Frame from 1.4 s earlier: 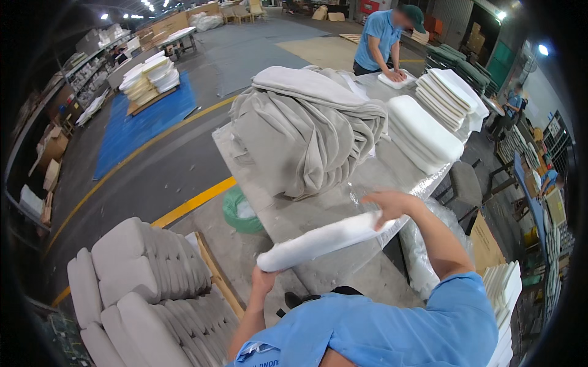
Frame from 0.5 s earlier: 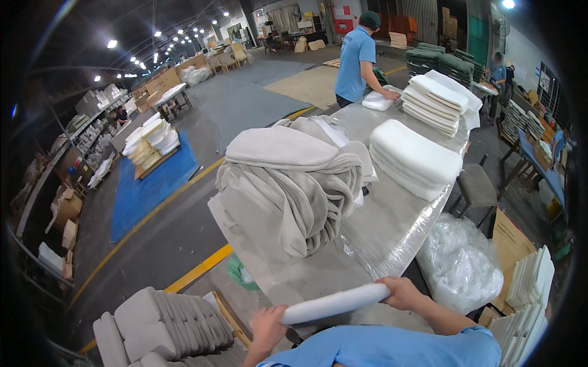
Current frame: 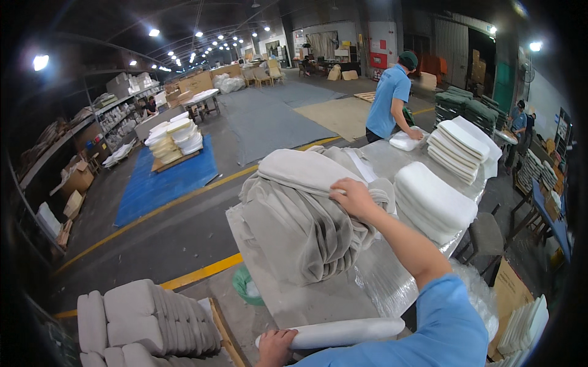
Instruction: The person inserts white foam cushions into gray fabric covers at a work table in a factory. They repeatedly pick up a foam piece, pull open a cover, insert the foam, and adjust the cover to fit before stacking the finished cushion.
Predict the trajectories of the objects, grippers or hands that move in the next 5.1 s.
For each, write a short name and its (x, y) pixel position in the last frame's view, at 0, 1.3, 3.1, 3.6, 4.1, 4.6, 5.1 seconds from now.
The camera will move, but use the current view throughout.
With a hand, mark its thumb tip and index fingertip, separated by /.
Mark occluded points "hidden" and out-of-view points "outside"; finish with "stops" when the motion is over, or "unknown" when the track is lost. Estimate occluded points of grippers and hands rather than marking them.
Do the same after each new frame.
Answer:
gray fabric cover: (308, 172) (329, 260) (318, 299) (309, 288) (315, 283) (340, 289) (351, 287)
left hand: (291, 345)/(293, 332) (248, 245)/(260, 243) (292, 285)/(293, 274) (272, 280)/(269, 279) (270, 285)/(268, 286) (283, 304)/(291, 285) (307, 308)/(318, 289)
right hand: (332, 196)/(332, 188) (379, 219)/(383, 222) (349, 283)/(351, 273) (353, 282)/(363, 255) (366, 276)/(363, 266) (376, 271)/(370, 268) (389, 274)/(383, 265)

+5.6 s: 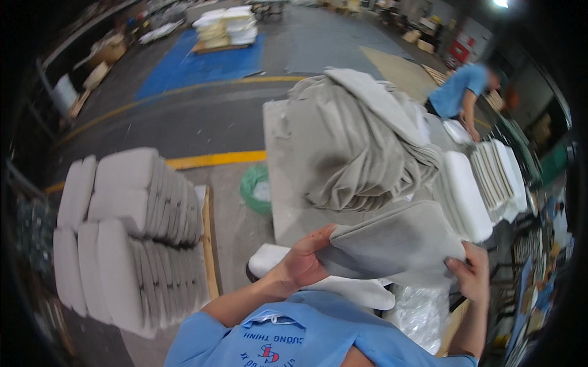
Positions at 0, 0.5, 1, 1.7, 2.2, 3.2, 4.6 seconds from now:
gray fabric cover: (393, 246) (357, 260) (365, 264) (351, 259) (302, 280) (317, 269) (312, 260)
left hand: (327, 233)/(347, 229) (295, 240)/(305, 243) (296, 230)/(304, 238) (283, 255)/(292, 255) (251, 260)/(257, 262) (261, 258)/(265, 244) (249, 229)/(256, 224)
right hand: (446, 263)/(449, 260) (299, 217)/(292, 219) (316, 247)/(320, 257) (296, 250)/(295, 254) (263, 260)/(259, 257) (378, 303)/(382, 284) (375, 298)/(379, 287)

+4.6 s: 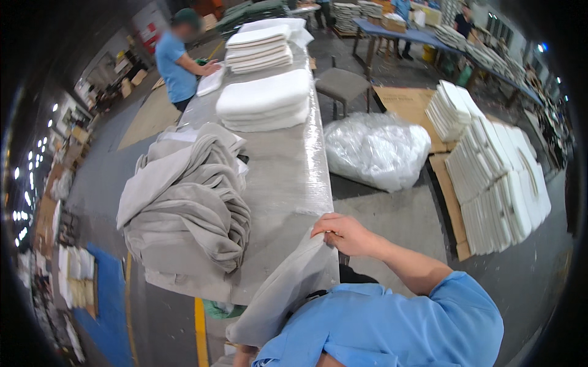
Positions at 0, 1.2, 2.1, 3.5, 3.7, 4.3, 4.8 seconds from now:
white foam cushion: hidden (325, 238) (324, 232) (329, 225) (326, 219) hidden hidden
gray fabric cover: (283, 290) (295, 295) (286, 283) (288, 276) (291, 272) (307, 265) (298, 264)
left hand: (256, 334)/(252, 327) (308, 261)/(317, 249) (316, 254)/(311, 261) (315, 247)/(310, 241) (320, 239)/(319, 231) (332, 226)/(330, 226) (321, 230)/(319, 234)
right hand: (325, 238)/(313, 235) (319, 268)/(306, 281) (321, 254)/(315, 254) (328, 245)/(330, 248) (327, 238)/(325, 242) (333, 229)/(332, 239) (323, 236)/(321, 245)

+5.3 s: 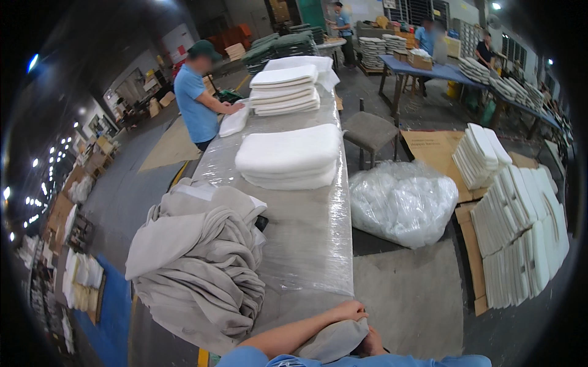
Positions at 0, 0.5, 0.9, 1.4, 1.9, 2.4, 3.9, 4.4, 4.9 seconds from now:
gray fabric cover: (333, 339) (347, 337) (347, 332) (315, 349) (339, 333) (315, 284) (335, 351) (341, 353) (343, 351)
left hand: (367, 317)/(362, 315) (373, 318)/(370, 316) (364, 309)/(358, 310) (314, 327)/(313, 328) (269, 327)/(269, 313) (296, 277)/(308, 271) (337, 325)/(340, 325) (334, 333)/(334, 328) (337, 332)/(336, 328)
right hand: (360, 322)/(353, 324) (347, 312)/(341, 312) (341, 310)/(336, 311) (338, 333)/(334, 316) (386, 337)/(390, 320) (347, 338)/(345, 318) (356, 312)/(358, 308) (367, 319)/(368, 319) (356, 318)/(362, 316)

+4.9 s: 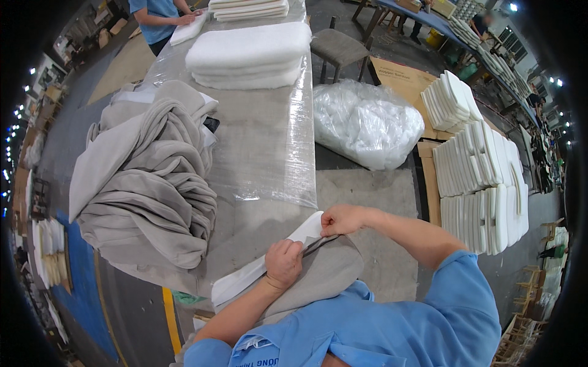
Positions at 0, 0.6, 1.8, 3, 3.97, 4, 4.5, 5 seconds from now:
white foam cushion: hidden hidden (333, 226) (312, 231) (323, 234) (324, 234) hidden hidden
gray fabric cover: (311, 275) (300, 265) (307, 274) (288, 263) (300, 269) (301, 269) (319, 277) (319, 278)
left hand: (302, 252)/(300, 247) (299, 226)/(292, 229) (318, 236)/(315, 244) (296, 224)/(291, 233) (309, 225)/(300, 230) (311, 226)/(301, 230) (334, 236)/(327, 236) (341, 235)/(332, 235)
right hand: (321, 235)/(328, 233) (308, 216)/(310, 216) (350, 228)/(326, 229) (319, 241)/(308, 243) (320, 251)/(315, 250) (321, 251)/(316, 250) (348, 233)/(344, 234) (343, 235)/(345, 238)

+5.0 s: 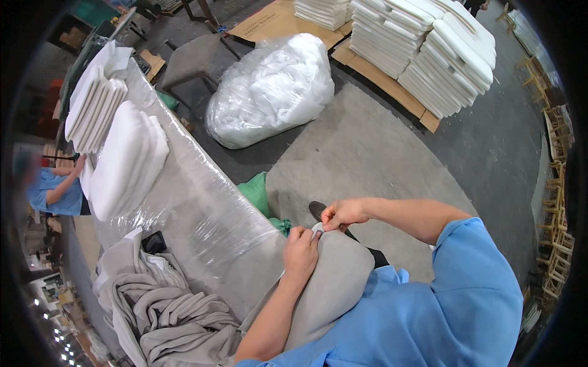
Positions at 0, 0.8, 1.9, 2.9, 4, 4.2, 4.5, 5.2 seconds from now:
white foam cushion: hidden hidden hidden hidden hidden hidden (237, 243) (302, 236)
gray fabric cover: (331, 284) (335, 282) (304, 284) (306, 282) (235, 247) (218, 279) (256, 313) (290, 293)
left hand: (318, 232)/(311, 239) (316, 232)/(312, 237) (285, 272)/(289, 265) (285, 274)/(288, 266) (226, 281)/(219, 266) (192, 274)/(208, 257) (242, 302)/(256, 292) (287, 291)/(287, 288)
right hand: (321, 229)/(326, 229) (317, 237)/(319, 239) (321, 222)/(311, 226) (301, 206)/(301, 227) (280, 278)/(264, 252) (274, 323)/(254, 300) (272, 298)/(271, 279) (311, 255)/(314, 259)

